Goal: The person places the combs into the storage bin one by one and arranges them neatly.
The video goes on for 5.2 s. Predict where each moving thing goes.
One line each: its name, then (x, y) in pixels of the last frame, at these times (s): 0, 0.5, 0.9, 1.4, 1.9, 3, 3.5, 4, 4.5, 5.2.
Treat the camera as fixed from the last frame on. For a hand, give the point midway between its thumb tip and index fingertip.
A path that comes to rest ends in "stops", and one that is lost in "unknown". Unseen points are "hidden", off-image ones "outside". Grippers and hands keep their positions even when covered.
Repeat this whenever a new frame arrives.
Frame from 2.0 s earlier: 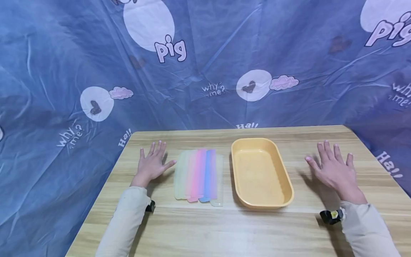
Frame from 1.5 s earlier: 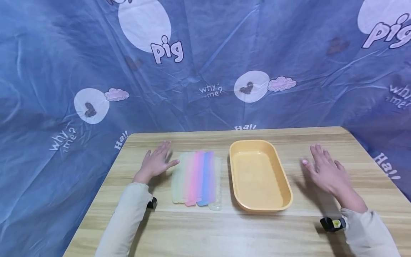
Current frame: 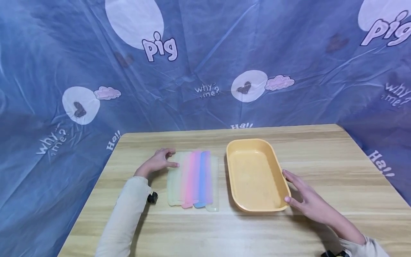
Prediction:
translucent cream comb: (175, 178) (175, 178) (175, 179) (175, 179) (173, 180) (173, 180) (173, 176) (176, 168) (184, 164) (200, 159)
left hand: (180, 159) (181, 160) (180, 160) (180, 161) (179, 162) (176, 160) (173, 155) (174, 148) (181, 143) (197, 137)
right hand: (289, 186) (290, 193) stops

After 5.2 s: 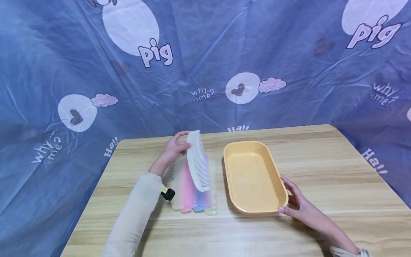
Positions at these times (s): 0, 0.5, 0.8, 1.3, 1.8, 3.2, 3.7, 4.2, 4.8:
translucent cream comb: (197, 161) (213, 161) (220, 162) (229, 164) (234, 170) (237, 175) (241, 182) stops
left hand: (193, 139) (207, 138) (215, 139) (225, 142) (232, 146) (239, 152) (237, 155) (236, 152) (229, 148)

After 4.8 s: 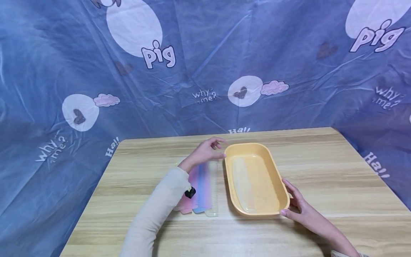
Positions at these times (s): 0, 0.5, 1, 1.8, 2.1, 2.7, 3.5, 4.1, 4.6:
left hand: (230, 149) (215, 147) (194, 149) (178, 155) (178, 157) (180, 158) (183, 163) stops

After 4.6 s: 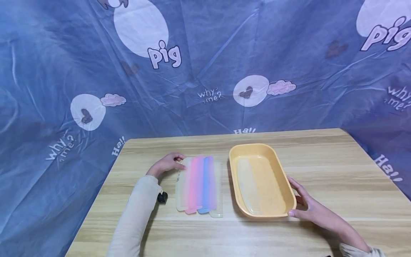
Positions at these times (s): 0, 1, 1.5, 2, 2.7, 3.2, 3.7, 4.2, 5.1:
translucent cream comb with printed logo: (183, 183) (182, 183) (179, 184) (177, 182) (185, 168) (190, 158) (201, 154) (216, 152) (239, 157)
left hand: (189, 164) (186, 163) (183, 162) (182, 158) (183, 143) (188, 132) (198, 127) (212, 126) (234, 132)

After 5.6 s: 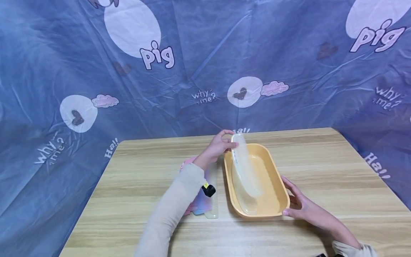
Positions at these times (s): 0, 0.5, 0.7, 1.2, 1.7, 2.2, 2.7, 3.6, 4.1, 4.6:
translucent cream comb with printed logo: (245, 166) (255, 173) (257, 175) (260, 174) (262, 177) (263, 178) (265, 179) (263, 184) stops
left hand: (241, 140) (253, 146) (255, 148) (257, 150) (258, 154) (259, 155) (260, 156) (261, 155) (261, 154) (254, 149)

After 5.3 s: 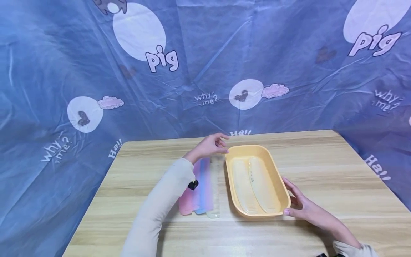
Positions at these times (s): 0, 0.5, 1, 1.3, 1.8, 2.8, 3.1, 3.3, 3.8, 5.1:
left hand: (233, 146) (218, 145) (206, 146) (200, 149) (193, 153) (191, 163) stops

